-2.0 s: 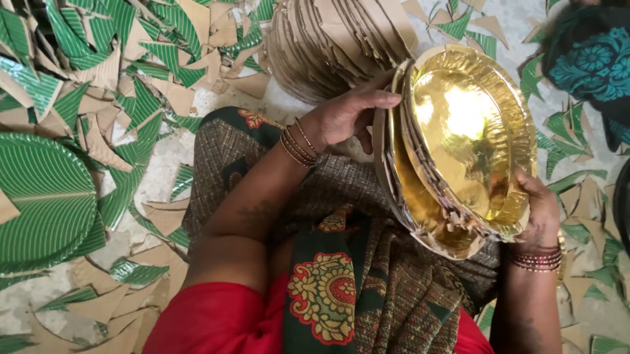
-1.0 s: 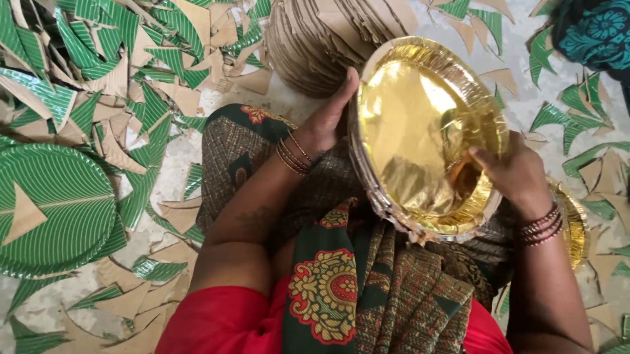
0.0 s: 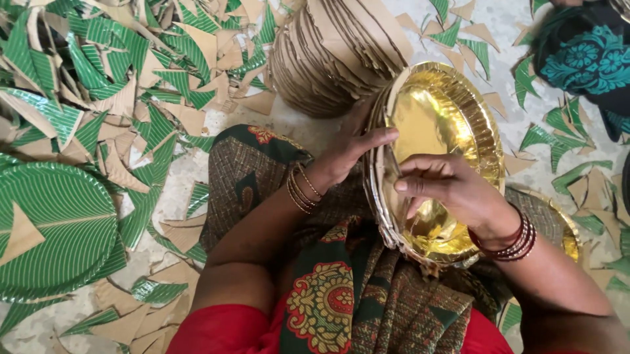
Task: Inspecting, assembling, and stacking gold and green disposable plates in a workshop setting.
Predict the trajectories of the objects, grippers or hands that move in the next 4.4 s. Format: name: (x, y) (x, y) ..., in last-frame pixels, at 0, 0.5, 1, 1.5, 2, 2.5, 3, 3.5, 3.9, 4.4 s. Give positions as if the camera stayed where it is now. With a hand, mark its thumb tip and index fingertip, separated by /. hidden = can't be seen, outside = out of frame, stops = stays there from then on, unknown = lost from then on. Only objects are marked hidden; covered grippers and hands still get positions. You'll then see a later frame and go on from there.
bundle of taped paper plates: (418, 169) (429, 168) (434, 170) (428, 172) (430, 168) (426, 166) (422, 165) (421, 163) (422, 161) (437, 168)
left hand: (393, 135)/(388, 89) (387, 157)/(388, 92) (384, 165)/(392, 95) (386, 170)/(383, 96) (371, 188)/(375, 92) (366, 181)/(374, 90) (369, 176)/(373, 90) (364, 175)/(368, 88) (364, 173)/(368, 88) (389, 190)/(388, 90)
right hand: (403, 185)/(394, 181) (400, 188)/(391, 197) (396, 186)/(384, 199) (390, 192)/(381, 182) (389, 187)/(378, 194) (387, 187)/(373, 190) (370, 212)/(372, 203) (379, 201)/(370, 207) (374, 210)/(367, 204) (385, 155)/(384, 155)

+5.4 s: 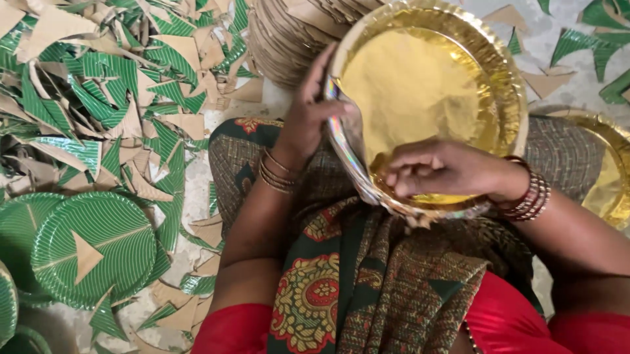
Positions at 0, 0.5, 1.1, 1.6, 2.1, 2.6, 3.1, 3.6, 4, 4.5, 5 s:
gold foil plate: (431, 106) (426, 102) (436, 105) (445, 107) (450, 107) (449, 107) (448, 108) (448, 106) (448, 104) (451, 102) (558, 140)
bundle of taped paper plates: (421, 118) (414, 113) (424, 116) (430, 119) (435, 119) (435, 120) (433, 120) (434, 118) (433, 117) (437, 116) (400, 117)
left hand: (347, 109)/(337, 49) (343, 93)/(334, 53) (372, 125)/(345, 67) (382, 134)/(351, 65) (383, 136)/(355, 68) (382, 136)/(357, 68) (384, 143)/(356, 67) (376, 146)/(352, 66) (378, 146)/(351, 65) (369, 147)/(354, 67) (326, 139)/(331, 123)
right hand: (400, 194)/(377, 177) (384, 199)/(383, 179) (393, 163)/(384, 167) (391, 179)/(386, 173) (395, 166)/(386, 174) (392, 168)/(381, 164) (393, 167)/(382, 162) (391, 166)/(380, 164) (390, 165)/(378, 165) (372, 147)/(370, 148) (575, 148)/(590, 138)

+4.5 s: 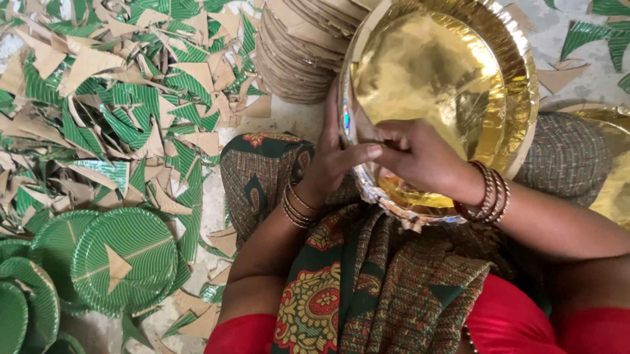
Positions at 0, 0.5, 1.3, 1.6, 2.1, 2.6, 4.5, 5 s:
gold foil plate: (443, 98) (615, 118) outside outside outside outside outside outside
bundle of taped paper plates: (429, 114) (404, 117) (357, 109) (360, 115) (389, 120) outside outside outside
left hand: (364, 149)/(345, 74) (331, 145)/(335, 130) (294, 132)/(298, 105) (295, 136)/(301, 105) (319, 134)/(320, 101) outside (328, 107)/(328, 100) (329, 95)/(334, 92)
right hand: (370, 150)/(369, 150) (595, 134)/(611, 121) (587, 205)/(583, 191) (534, 198)/(542, 187) (542, 206)/(561, 199) (539, 219)/(577, 217) (576, 115)/(608, 77) (322, 38)/outside

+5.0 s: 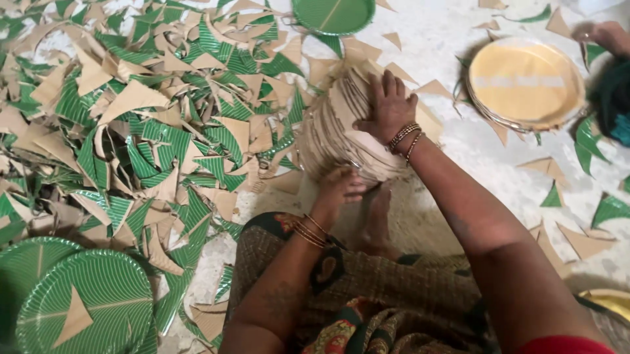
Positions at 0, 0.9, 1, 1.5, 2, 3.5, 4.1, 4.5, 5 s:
bundle of taped paper plates: (369, 108) (443, 183) (442, 189) (470, 207) (471, 209) (472, 204) (463, 199) (456, 196) (478, 193)
small bundle of brown-backed plates: hidden (425, 184) (424, 189) (438, 203) (424, 205) (424, 201) (420, 199) (425, 196) (383, 186)
left hand: (350, 175)/(354, 172) (408, 181)/(394, 149) (427, 176)/(417, 140) (430, 175)/(441, 149) (411, 173)/(439, 159) (409, 173)/(439, 152) (417, 170)/(436, 143) (424, 167)/(422, 129) (354, 151)/(359, 127)
right hand: (355, 129)/(374, 73) (445, 212)/(470, 161) (441, 223)/(459, 171) (468, 209)/(483, 185) (477, 211)/(492, 171) (459, 210)/(473, 176) (443, 216)/(455, 177) (452, 207)/(453, 173) (514, 183)/(552, 149)

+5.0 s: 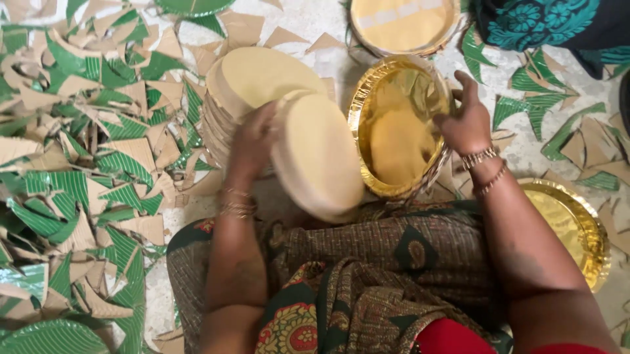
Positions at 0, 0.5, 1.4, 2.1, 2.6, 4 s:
bundle of taped paper plates: (408, 136) (413, 72) (320, 143) (323, 164) (338, 152) (344, 149)
gold foil plate: (399, 128) (407, 68) (340, 133) (343, 150) (354, 143) (367, 141)
small bundle of brown-backed plates: (317, 155) (295, 128) stops
left hand: (277, 128)/(276, 102) (358, 177)/(363, 149) (352, 206)/(317, 167) (317, 196)/(302, 160) (319, 210)/(300, 156) (345, 231)/(312, 164)
right hand: (436, 117)/(460, 74) (462, 121)/(485, 86) (312, 183)/(318, 175) (333, 183)/(332, 199) (344, 193)/(331, 194) (344, 194)/(334, 186)

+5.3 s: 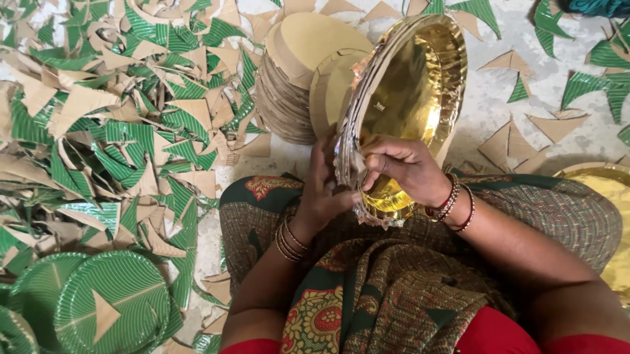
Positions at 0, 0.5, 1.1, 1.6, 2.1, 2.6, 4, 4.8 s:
bundle of taped paper plates: (386, 118) (389, 118) (393, 118) (386, 121) (350, 126) (343, 124) (422, 89) outside
gold foil plate: (411, 110) (412, 111) (417, 112) (411, 113) (380, 118) (500, 90) (593, 235) (606, 243)
left hand: (362, 195)/(336, 124) (360, 177)/(337, 119) (362, 179)/(341, 121) (363, 176)/(336, 119) (321, 152)/(299, 114) (281, 162)/(278, 138) (338, 102)/(341, 94) (414, 127)/(411, 102)
right hand: (371, 160)/(362, 163) (367, 166)/(354, 161) (366, 166)/(358, 164) (361, 160)/(358, 160) (374, 137)/(370, 145) (577, 96)/(567, 99) (510, 236)/(520, 231) (577, 239)/(577, 230)

